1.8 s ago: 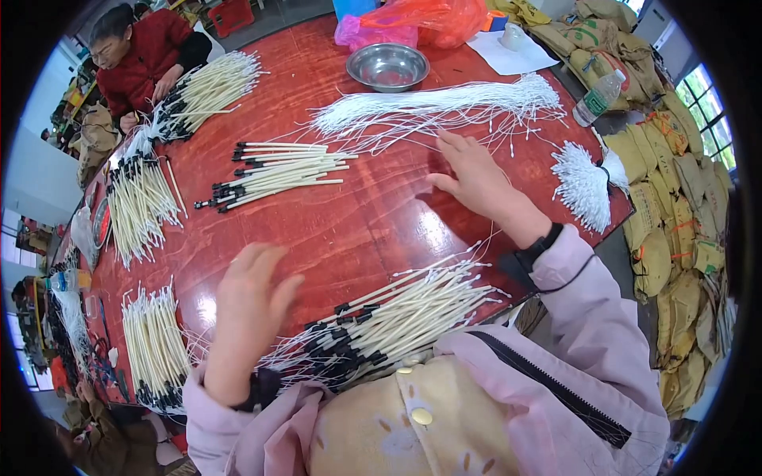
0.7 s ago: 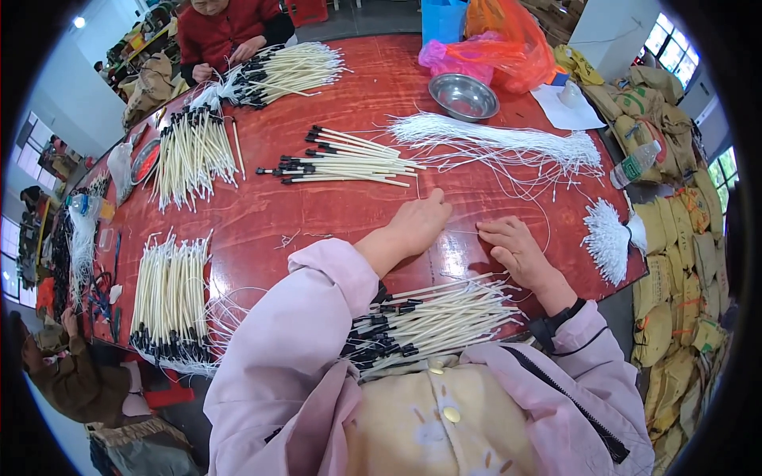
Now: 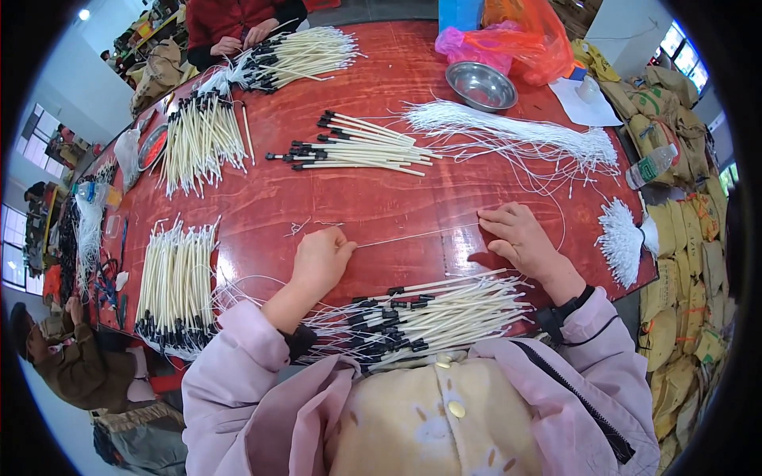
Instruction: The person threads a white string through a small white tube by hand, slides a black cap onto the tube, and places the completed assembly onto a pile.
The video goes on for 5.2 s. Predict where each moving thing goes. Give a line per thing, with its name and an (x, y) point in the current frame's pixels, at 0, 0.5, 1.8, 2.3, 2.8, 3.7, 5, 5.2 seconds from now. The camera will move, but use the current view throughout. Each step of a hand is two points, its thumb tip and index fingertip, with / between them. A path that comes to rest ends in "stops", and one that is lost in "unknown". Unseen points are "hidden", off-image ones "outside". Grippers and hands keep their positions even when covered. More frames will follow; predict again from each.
white string: (474, 224) (469, 229) (454, 235) (450, 236) (446, 241) (458, 232) (467, 229) (460, 231)
white tube with black cap: hidden (369, 165) (260, 264) (264, 262) (282, 260) (293, 257) (395, 230) (391, 231)
left hand: (353, 241)/(340, 248) (404, 175)/(406, 171) (298, 258)/(300, 253) (303, 258)/(306, 253) (320, 268)/(325, 261) (370, 256)/(367, 246) (359, 206)/(341, 193) (347, 211)/(329, 213)
right hand: (491, 247)/(484, 223) (490, 249)/(485, 225) (487, 243)/(478, 230) (484, 247)/(475, 230) (481, 252)/(471, 230) (480, 246)/(471, 227) (467, 239)/(461, 209) (440, 241)/(434, 227)

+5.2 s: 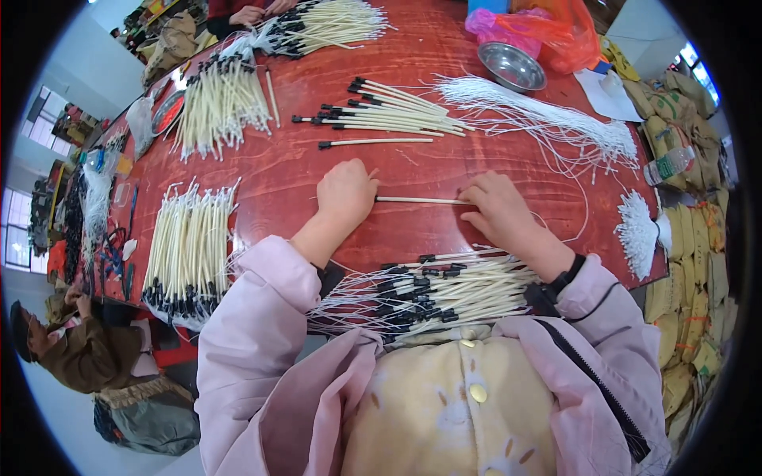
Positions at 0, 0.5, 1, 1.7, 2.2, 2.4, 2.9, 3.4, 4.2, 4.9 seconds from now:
white string: (488, 205) (392, 199) (355, 269) hidden hidden hidden hidden hidden hidden hidden
white tube with black cap: (419, 200) (453, 210) (472, 248) hidden hidden hidden hidden hidden hidden hidden
white string: hidden hidden (563, 169) (563, 169) (574, 171) (577, 172) (572, 172) (570, 164) (528, 151) (486, 172)
left hand: (373, 178)/(354, 180) (231, 172)/(240, 177) (208, 301)/(200, 300) (434, 280)/(437, 246) (443, 282)/(455, 249) (446, 280)/(457, 245) (480, 283)/(493, 239) (470, 292)/(485, 247) (395, 135)/(399, 149) (407, 219)/(400, 216)
right hand: (468, 213)/(463, 199) (515, 222)/(519, 218) (527, 274)/(530, 262) (562, 242)/(564, 219) (559, 262)/(562, 250) (587, 243)/(588, 234) (560, 266)/(560, 242) (592, 231)/(589, 229) (627, 175)/(621, 171) (491, 209)/(488, 167)

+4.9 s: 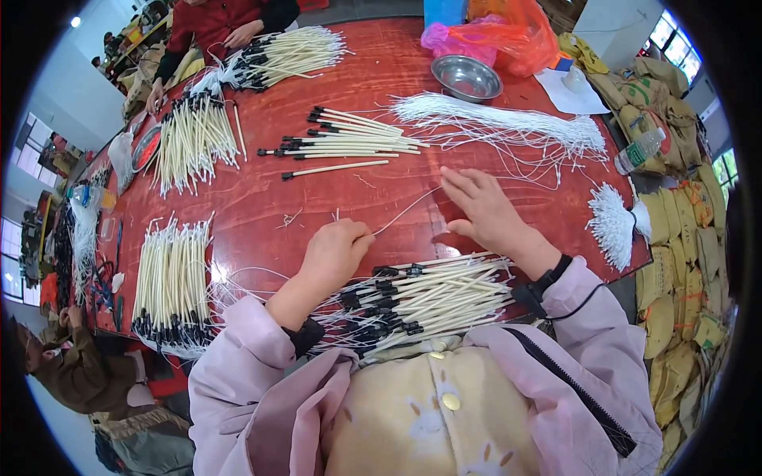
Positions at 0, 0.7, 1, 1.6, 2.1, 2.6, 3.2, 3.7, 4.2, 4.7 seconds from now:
white string: (444, 184) (454, 210) (456, 212) (449, 217) (452, 214) (448, 215) (451, 214) (458, 210) (455, 220) (454, 214)
white tube with black cap: (336, 168) (336, 168) (336, 168) (335, 170) (282, 237) (274, 256) (278, 255) (384, 221) (395, 217) (392, 218)
left hand: (369, 238)/(364, 235) (334, 217)/(333, 227) (333, 234)/(324, 235) (360, 162)/(358, 156) (307, 221)/(304, 218) (297, 246)/(294, 244) (302, 246)/(300, 244) (421, 221)/(423, 214) (340, 213)/(334, 204) (342, 218)/(344, 206)
right hand: (453, 220)/(447, 180) (481, 240)/(477, 206) (482, 241)/(477, 208) (481, 240)/(477, 209) (481, 236)/(478, 207) (480, 238)/(478, 209) (477, 239)/(476, 208) (444, 250)/(439, 206) (457, 226)/(447, 191) (450, 232)/(437, 196)

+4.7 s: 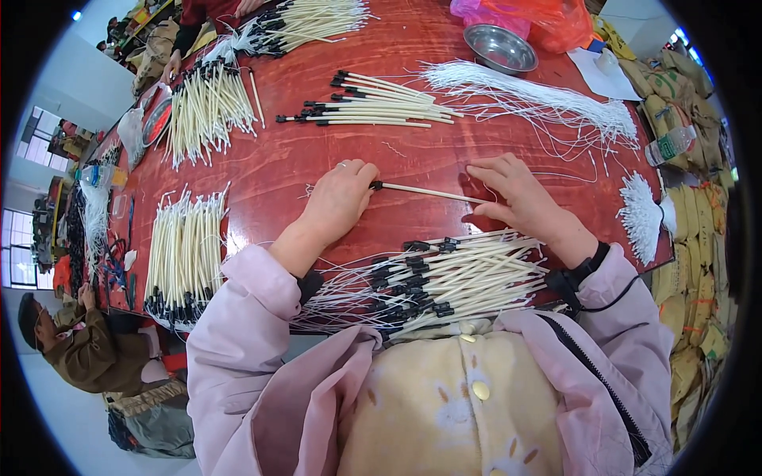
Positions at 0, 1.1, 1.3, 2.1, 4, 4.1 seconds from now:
white string: (488, 190) (479, 185) (478, 185) (472, 183) hidden hidden
left hand: (369, 189)/(370, 176) (370, 190)/(373, 180) (374, 191)/(377, 180) (367, 186)/(365, 180) (522, 181)/(523, 175) (522, 181)/(523, 174)
right hand: (483, 209)/(471, 171) (468, 195)/(466, 191) (468, 193)/(465, 188) (461, 190)/(463, 191) (544, 224)/(545, 209) (545, 221)/(546, 206)

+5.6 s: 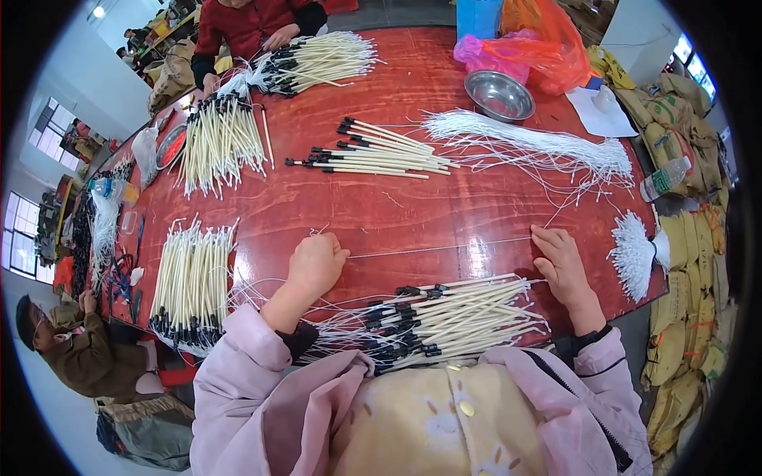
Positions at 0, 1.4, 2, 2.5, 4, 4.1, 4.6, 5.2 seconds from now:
white string: (488, 243) (470, 247) (468, 248) (464, 253) (486, 270) (491, 266) (491, 240) (497, 240)
white tube with black cap: hidden (274, 277) (278, 273) (279, 274) (365, 248) (366, 247) (336, 244) (408, 231)
left hand: (345, 251)/(332, 255) (309, 263)/(307, 258) (317, 260)/(314, 257) (315, 260)/(313, 255) (417, 259)/(421, 250) (434, 262)/(438, 253) (393, 237)/(390, 230) (454, 233)/(456, 224)
right hand: (534, 261)/(536, 237) (541, 252)/(532, 239) (541, 252)/(532, 239) (540, 253)/(530, 240) (531, 257)/(524, 240) (530, 257)/(524, 239) (529, 258)/(523, 239) (518, 262)/(511, 237)

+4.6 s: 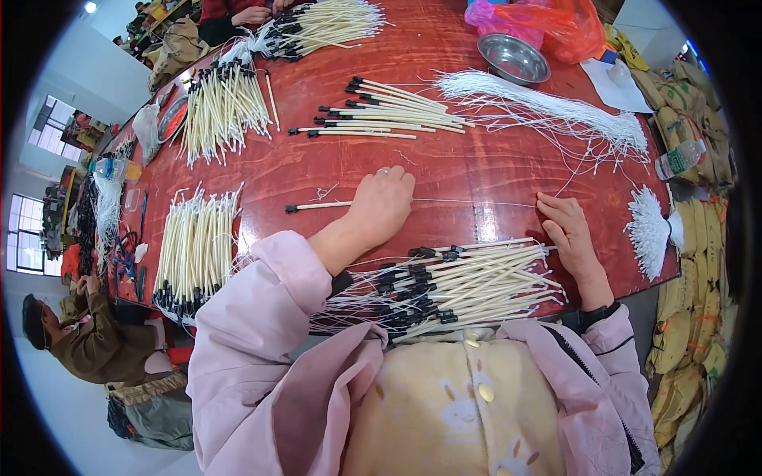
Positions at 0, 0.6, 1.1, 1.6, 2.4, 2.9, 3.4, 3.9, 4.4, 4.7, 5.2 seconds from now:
white string: (510, 203) (516, 204) (480, 197) (461, 200) (338, 270) hidden hidden hidden hidden hidden hidden
white tube with black cap: (348, 203) (423, 191) (459, 193) (454, 198) (474, 244) hidden hidden hidden hidden hidden hidden
white string: hidden hidden hidden hidden hidden (537, 132) (545, 142) (558, 153) (556, 149) (554, 148) (554, 137)
left hand: (408, 197)/(404, 189) (471, 194)/(473, 185) (395, 167)/(385, 160) (419, 202)/(412, 188) (284, 276)/(280, 254) (495, 127)/(486, 119) (493, 130)/(486, 126) (510, 126)/(508, 127) (498, 106)/(491, 104) (511, 131)/(506, 133) (498, 124)/(496, 128)
right hand: (549, 224)/(542, 204) (537, 227)/(530, 202) (515, 211)/(512, 181) (496, 212)/(498, 208) (528, 286)/(529, 246) (536, 172)/(531, 154) (515, 128)/(510, 114) (514, 135)/(510, 125) (516, 132)/(514, 135) (518, 130)/(517, 134) (538, 126)/(540, 128)

